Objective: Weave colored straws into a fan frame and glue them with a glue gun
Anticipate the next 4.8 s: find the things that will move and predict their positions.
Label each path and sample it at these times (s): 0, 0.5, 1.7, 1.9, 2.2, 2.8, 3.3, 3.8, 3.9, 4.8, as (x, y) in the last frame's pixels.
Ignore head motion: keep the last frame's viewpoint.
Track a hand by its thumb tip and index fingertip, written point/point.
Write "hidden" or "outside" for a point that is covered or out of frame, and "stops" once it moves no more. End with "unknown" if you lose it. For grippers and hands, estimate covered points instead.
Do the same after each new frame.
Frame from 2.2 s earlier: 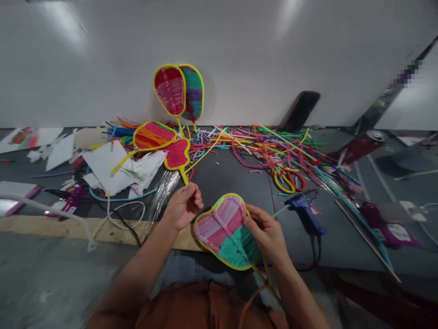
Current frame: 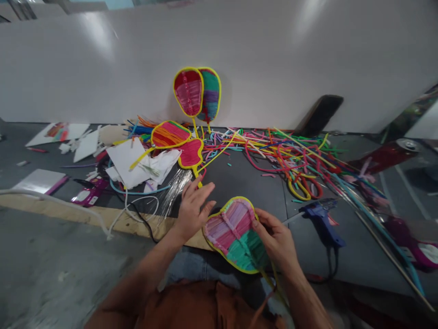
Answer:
pink and teal woven fan with yellow frame: (235, 236) (230, 237) (230, 225) (239, 214) (271, 205) (406, 247) (357, 320) (279, 272) (264, 263) (212, 243)
left hand: (216, 203)/(217, 188) (236, 208)/(247, 200) (235, 206)/(239, 179) (221, 193)/(224, 165) (211, 200)/(206, 172) (183, 241)/(187, 221) (214, 187)/(222, 171) (231, 165)/(232, 161) (225, 165)/(229, 165) (208, 206)/(211, 198)
right hand: (252, 221)/(250, 210) (244, 219)/(239, 208) (246, 224)/(239, 209) (262, 219)/(254, 208) (294, 211)/(295, 197) outside outside/(434, 317) (312, 273)/(307, 255) (288, 259)/(283, 241) (223, 218)/(217, 212)

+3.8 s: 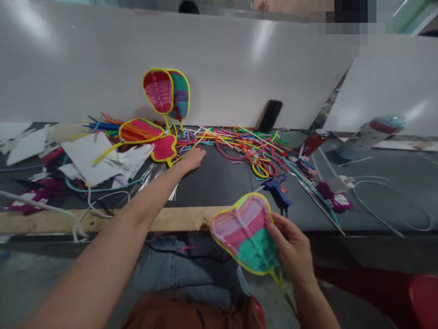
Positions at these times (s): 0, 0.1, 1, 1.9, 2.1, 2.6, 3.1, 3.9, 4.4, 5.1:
pink and teal woven fan with yellow frame: (246, 233) (233, 229) (188, 226) (190, 229) (191, 228) (192, 225) (193, 223) (194, 224) (196, 215) (194, 203)
blue hot glue gun: (276, 190) (276, 190) (276, 190) (276, 190) (276, 190) (276, 190) (276, 190) (281, 187) (268, 197) (238, 221)
left hand: (203, 159)/(204, 155) (197, 158)/(202, 158) (182, 191)/(185, 185) (189, 197)/(197, 192) (190, 202)/(197, 190) (190, 198)/(197, 190) (192, 204)/(195, 188) (186, 196)/(198, 187) (187, 194)/(198, 185) (177, 191)/(182, 181)
right hand: (268, 224)/(266, 215) (250, 217)/(248, 208) (198, 202)/(192, 199) (199, 203)/(198, 191) (202, 202)/(201, 196) (211, 203)/(210, 203) (218, 200)/(216, 198) (279, 194)/(287, 183) unknown

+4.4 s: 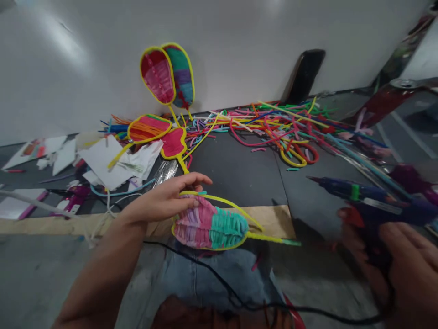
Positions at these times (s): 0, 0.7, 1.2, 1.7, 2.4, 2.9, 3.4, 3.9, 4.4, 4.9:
pink and teal woven fan with yellow frame: (209, 225) (206, 211) (209, 209) (210, 208) (210, 207) (210, 207) (212, 205) stops
blue hot glue gun: (307, 195) (267, 235) (258, 216) (254, 214) (253, 213) (259, 214) (287, 198) (246, 170) (254, 174) (254, 174)
left hand: (197, 199)/(210, 185) (183, 197)/(188, 184) (191, 198)/(198, 185) (193, 197)/(202, 188) (192, 195)/(200, 190) (194, 194)/(200, 190) (195, 192)/(201, 191) (192, 199)/(202, 195) (197, 195)/(202, 193) (196, 191)/(205, 190)

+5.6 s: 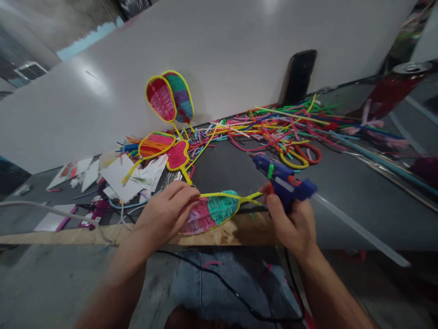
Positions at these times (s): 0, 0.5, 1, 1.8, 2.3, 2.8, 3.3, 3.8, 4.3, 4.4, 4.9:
blue hot glue gun: (285, 184) (252, 222) (257, 194) (252, 224) (247, 221) (249, 222) (250, 220) (254, 221) (256, 220) (259, 219) (298, 162)
right hand: (268, 196)/(261, 192) (247, 239)/(236, 215) (239, 205)/(238, 201) (241, 237)/(236, 231) (236, 232)/(233, 207) (237, 234)/(235, 207) (239, 233)/(236, 206) (240, 232)/(240, 205) (244, 229)/(244, 204) (246, 230)/(246, 205) (295, 173)/(303, 148)

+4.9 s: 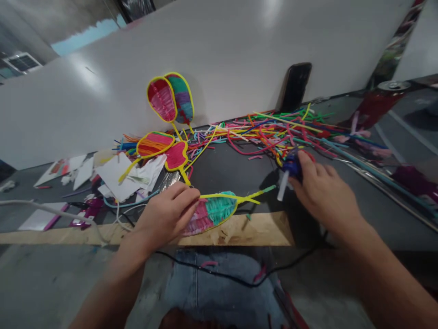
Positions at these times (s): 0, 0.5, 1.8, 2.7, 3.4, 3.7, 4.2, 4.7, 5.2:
pink and teal woven fan with yellow frame: (206, 212) (209, 215) (213, 215) (216, 213) (214, 213) (209, 214) (213, 214) (218, 214) (219, 214)
blue hot glue gun: (294, 165) (277, 173) stops
left hand: (195, 201)/(200, 199) (195, 209)/(201, 205) (202, 206)/(217, 194) (210, 208)/(218, 204) (206, 204)/(217, 192) (191, 206)/(200, 185) (202, 207)/(210, 200) (211, 205)/(220, 199) (210, 207)/(220, 200)
right hand: (291, 176)/(299, 152) (227, 204)/(222, 200) (236, 198)/(217, 200) (234, 200)/(221, 197) (235, 198)/(222, 199) (234, 198)/(221, 199) (234, 200)/(221, 198) (234, 199)/(221, 198) (228, 197)/(222, 200)

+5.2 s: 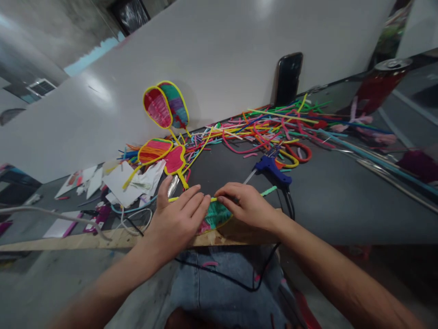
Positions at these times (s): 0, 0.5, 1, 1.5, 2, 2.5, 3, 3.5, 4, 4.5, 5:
pink and teal woven fan with yellow frame: (210, 216) (200, 218) (194, 244) (211, 232) (211, 242) (214, 240) (210, 220) (208, 217) (207, 221) (210, 223) (211, 223)
left hand: (200, 209)/(211, 201) (176, 202)/(164, 166) (162, 239)/(174, 201) (208, 238)/(203, 208) (209, 213)/(219, 190) (211, 209)/(225, 191) (206, 195)/(210, 170) (205, 194)/(210, 172) (193, 185)/(193, 160) (179, 185)/(178, 155) (178, 179)/(183, 159)
right hand: (219, 198)/(214, 201) (220, 196)/(215, 199) (217, 213)/(217, 218) (235, 216)/(234, 217) (229, 217)/(230, 218) (232, 213)/(231, 215) (222, 189)/(220, 192) (216, 192)/(209, 193) (216, 194)/(210, 198) stops

